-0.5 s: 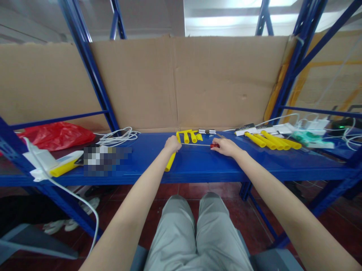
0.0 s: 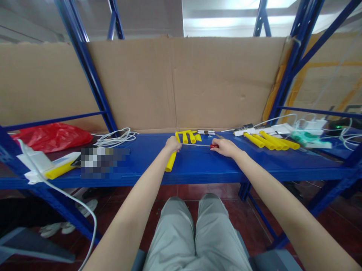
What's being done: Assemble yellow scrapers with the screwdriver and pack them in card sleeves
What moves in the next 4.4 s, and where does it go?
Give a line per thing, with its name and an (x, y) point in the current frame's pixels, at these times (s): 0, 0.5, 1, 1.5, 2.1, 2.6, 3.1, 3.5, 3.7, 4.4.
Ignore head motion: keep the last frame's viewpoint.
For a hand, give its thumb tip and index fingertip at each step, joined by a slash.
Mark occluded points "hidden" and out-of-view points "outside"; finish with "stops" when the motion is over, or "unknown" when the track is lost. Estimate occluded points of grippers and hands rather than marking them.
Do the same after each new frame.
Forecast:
yellow scraper: (173, 156) (174, 154) (176, 152) (179, 152) (179, 152) stops
left hand: (179, 148)/(178, 146) (182, 145)/(183, 146) (183, 145)/(185, 141) (184, 147)/(182, 140) (184, 148)/(183, 140) (185, 148)/(184, 141) stops
right hand: (212, 147)/(214, 147) (212, 147)/(214, 147) (213, 147)/(215, 147) (214, 147)/(214, 147) (217, 139)/(215, 139) (212, 139)/(207, 136) (212, 139)/(208, 138) (210, 141)/(210, 141) (210, 141)/(211, 142) (203, 135)/(202, 138)

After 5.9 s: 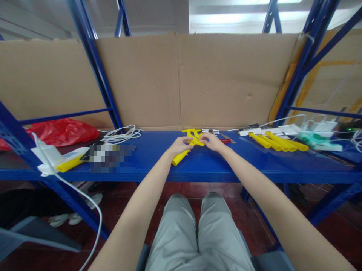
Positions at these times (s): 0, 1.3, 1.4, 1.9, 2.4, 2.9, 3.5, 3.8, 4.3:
left hand: (194, 147)/(194, 139) (194, 148)/(194, 139) (194, 148)/(194, 139) (194, 148)/(195, 139) (194, 148)/(194, 139) (194, 148)/(194, 140) (194, 148)/(195, 141) (194, 148)/(196, 141) (194, 153)/(203, 144)

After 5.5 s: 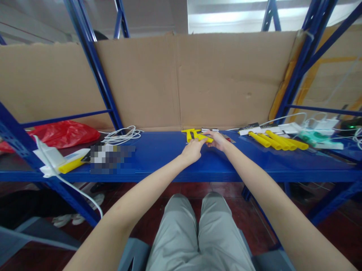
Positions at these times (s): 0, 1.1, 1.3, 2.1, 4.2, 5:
yellow scraper: (200, 139) (186, 147) (187, 148) (189, 149) (192, 151) (193, 150)
left hand: (196, 149)/(206, 139) (192, 139)/(186, 131) (192, 140)/(188, 131) (195, 141)/(190, 131) (198, 146)/(197, 137) (198, 146)/(198, 138)
right hand: (206, 131)/(203, 133) (222, 129)/(222, 128) (223, 132)/(219, 129) (216, 138)/(214, 138) unknown

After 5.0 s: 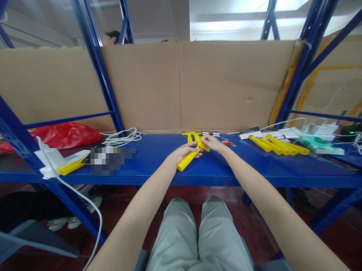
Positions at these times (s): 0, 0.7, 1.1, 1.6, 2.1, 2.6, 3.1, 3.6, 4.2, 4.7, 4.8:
red-handled screwdriver: (224, 143) (224, 143) (224, 143) (224, 143) (224, 143) (224, 143) (224, 143) (213, 144) stops
right hand: (202, 138)/(203, 141) (200, 138)/(202, 141) (200, 138)/(202, 142) (202, 140)/(202, 142) (201, 141)/(202, 143) (200, 140)/(204, 141) (210, 135)/(211, 134) (217, 144)/(216, 141) (217, 144)/(214, 140) (215, 146)/(215, 146) (215, 146)/(215, 146)

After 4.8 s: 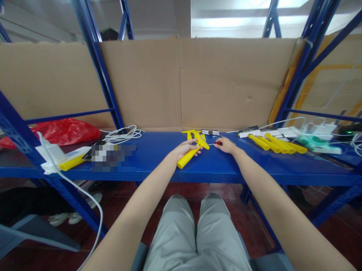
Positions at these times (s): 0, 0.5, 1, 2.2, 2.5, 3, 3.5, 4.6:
red-handled screwdriver: (214, 143) (221, 134) stops
left hand: (198, 148)/(198, 139) (196, 146)/(194, 137) (192, 144)/(189, 136) stops
right hand: (214, 144)/(214, 144) (221, 135)/(220, 134) stops

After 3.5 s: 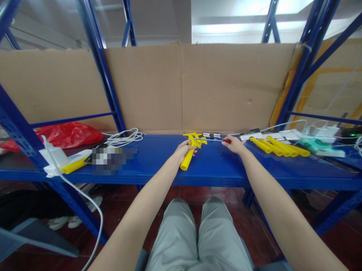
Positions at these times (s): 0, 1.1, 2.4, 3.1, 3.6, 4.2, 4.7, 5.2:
yellow scraper: (189, 154) (189, 154) (177, 150) stops
red-handled screwdriver: (222, 140) (223, 139) (215, 138) (210, 145) stops
left hand: (195, 148)/(190, 139) (195, 148)/(190, 139) (182, 145)/(181, 135) (179, 147)/(179, 136) stops
right hand: (222, 142)/(222, 141) (223, 141)/(222, 139) (216, 138)/(217, 139) (210, 147)/(212, 145) stops

